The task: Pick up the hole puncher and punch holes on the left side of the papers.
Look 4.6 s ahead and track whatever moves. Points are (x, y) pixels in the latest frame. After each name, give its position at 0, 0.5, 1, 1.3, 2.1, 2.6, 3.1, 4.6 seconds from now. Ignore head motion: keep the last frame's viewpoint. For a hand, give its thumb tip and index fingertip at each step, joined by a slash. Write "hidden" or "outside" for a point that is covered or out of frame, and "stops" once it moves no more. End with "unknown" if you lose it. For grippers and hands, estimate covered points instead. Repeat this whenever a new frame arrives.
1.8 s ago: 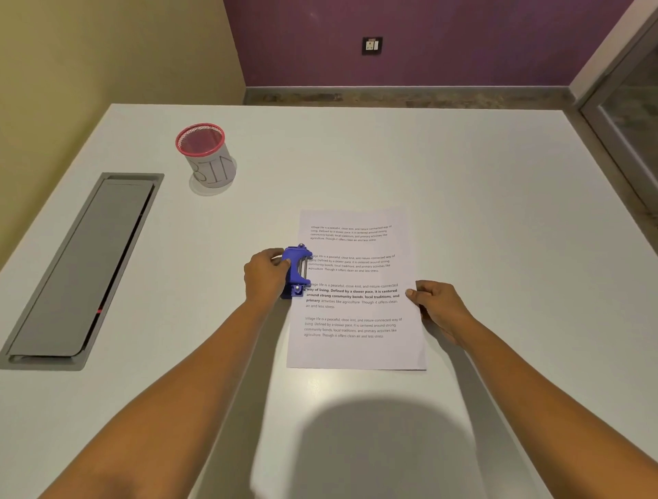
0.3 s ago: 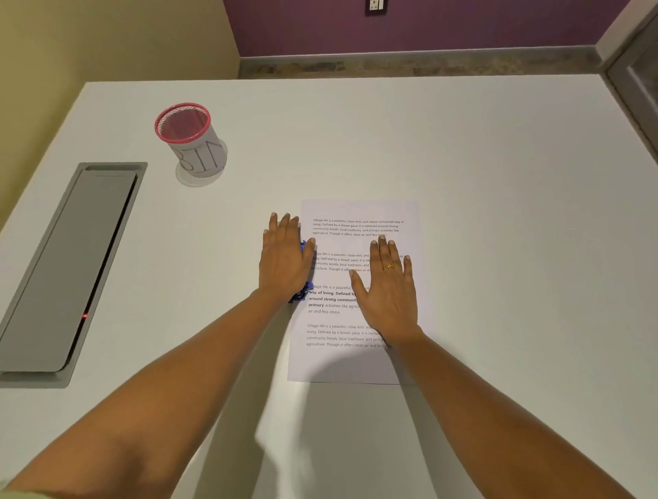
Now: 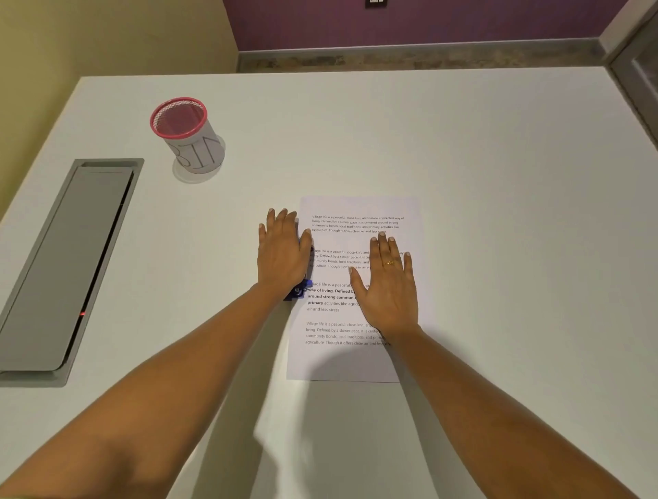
left hand: (302, 228)/(290, 211) (300, 225)/(292, 213) (296, 221)/(289, 211) (295, 220)/(288, 209) (289, 222)/(284, 205) (290, 226)/(284, 207) (290, 226)/(284, 209) (280, 252)/(280, 253)
right hand: (355, 266)/(377, 236) (354, 267)/(377, 237) (354, 267)/(377, 237) (354, 267)/(377, 237) (354, 268)/(376, 237) (357, 269)/(379, 242) (357, 269)/(379, 243) (369, 255)/(387, 231)

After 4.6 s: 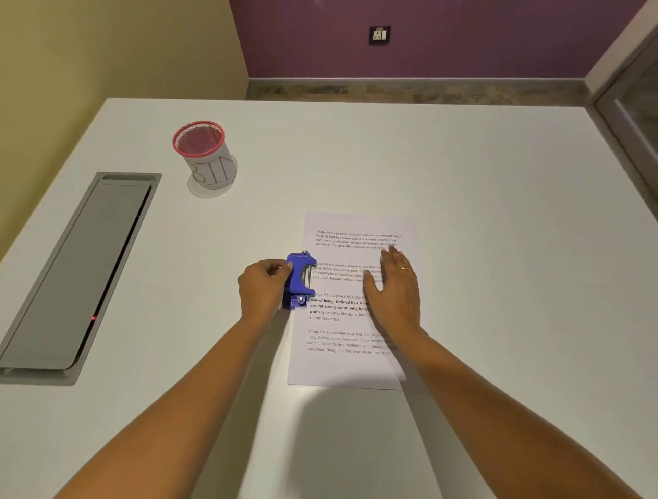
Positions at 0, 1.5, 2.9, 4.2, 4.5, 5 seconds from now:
blue hole puncher: (299, 279) (301, 278) (289, 279) (290, 281) (282, 282) (273, 286)
printed white papers: (359, 297) (362, 297) (353, 298) (382, 294) (380, 296) (381, 279)
left hand: (286, 263)/(286, 264) (295, 274)/(288, 276) (280, 278)/(274, 278) (280, 278)/(272, 280) (273, 278)/(263, 279) (288, 262)/(269, 248)
right hand: (368, 269)/(386, 247) (415, 286)/(413, 278) (405, 289)/(404, 276) (436, 284)/(433, 271) (435, 286)/(433, 274) (439, 275)/(437, 258)

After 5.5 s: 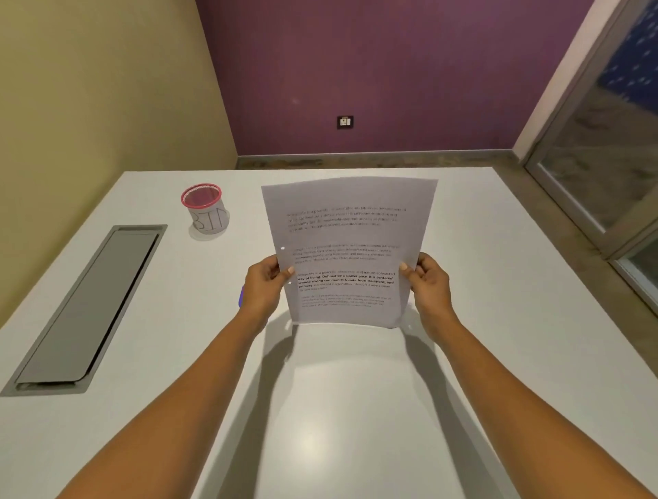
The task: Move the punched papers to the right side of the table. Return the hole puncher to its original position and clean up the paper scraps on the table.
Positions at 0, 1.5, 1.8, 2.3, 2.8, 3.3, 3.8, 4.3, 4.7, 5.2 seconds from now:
blue hole puncher: (242, 297) (242, 297) (242, 297) (242, 297) (242, 297) (242, 297) (242, 297) (242, 297) (242, 297) (256, 304)
printed white papers: (347, 257) (426, 235) (461, 218) (472, 212) stops
left hand: (290, 268)/(296, 256) (390, 258)/(390, 256) (431, 233)/(429, 227) (444, 220)/(442, 223) (449, 219)/(440, 220) (439, 234)/(427, 234) (408, 303)/(398, 284) (310, 349)/(298, 351) (254, 350)/(250, 355) (240, 296)/(237, 303)
right hand: (401, 264)/(399, 259) (479, 254)/(473, 253) (510, 229)/(510, 225) (522, 219)/(520, 217) (518, 217)/(520, 218) (530, 236)/(539, 235) (469, 296)/(484, 283) (361, 352)/(377, 327) (304, 365)/(320, 335) (293, 363)/(306, 334)

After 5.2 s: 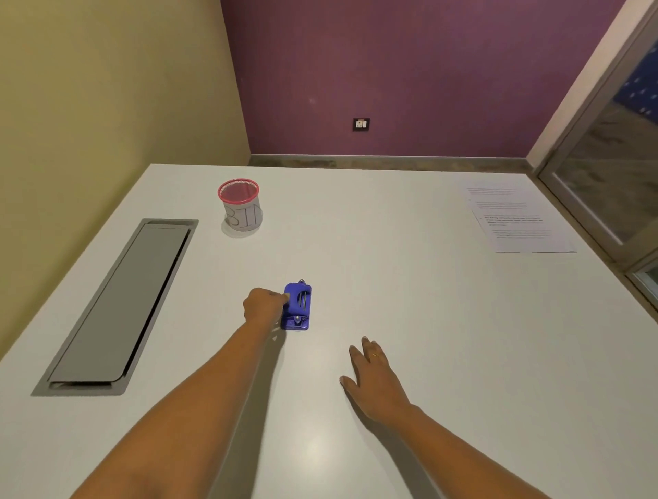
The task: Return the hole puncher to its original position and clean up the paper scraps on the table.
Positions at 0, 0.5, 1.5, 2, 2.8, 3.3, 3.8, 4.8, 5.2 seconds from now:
blue hole puncher: (297, 306) (297, 306) (280, 321) (285, 321) (203, 311) (197, 303) (190, 307) stops
tiny paper scrap: hidden hidden hidden hidden (306, 323) (306, 323) (306, 323) (321, 289) hidden
left hand: (284, 297)/(283, 305) (285, 308)/(284, 303) (270, 335)/(284, 327) (270, 315)/(296, 317) (207, 304)/(188, 313) (196, 301)/(178, 305) (249, 305)/(229, 291) (259, 318)/(245, 302) (258, 313)/(245, 307)
right hand: (342, 370)/(351, 339) (343, 370)/(349, 337) (286, 326)/(282, 316) (274, 345)/(308, 308) (314, 342)/(320, 323) (323, 330)/(327, 314) (313, 328)/(312, 320) (315, 292)/(315, 288) (308, 293)/(310, 293)

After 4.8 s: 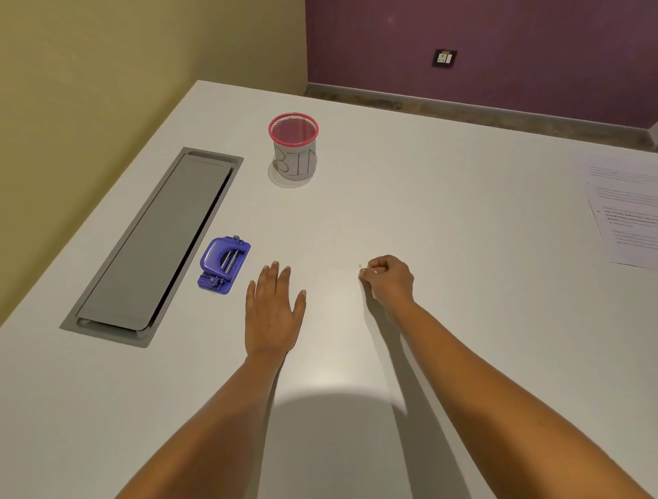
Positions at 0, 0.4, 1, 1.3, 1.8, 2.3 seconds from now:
left hand: (298, 290)/(284, 268) (297, 284)/(283, 273) (303, 269)/(286, 248) stops
right hand: (367, 272)/(368, 267) (358, 271)/(360, 271) (329, 199)/(320, 200) (310, 126)/(304, 126) (301, 119)/(291, 113) (320, 142)/(311, 142)

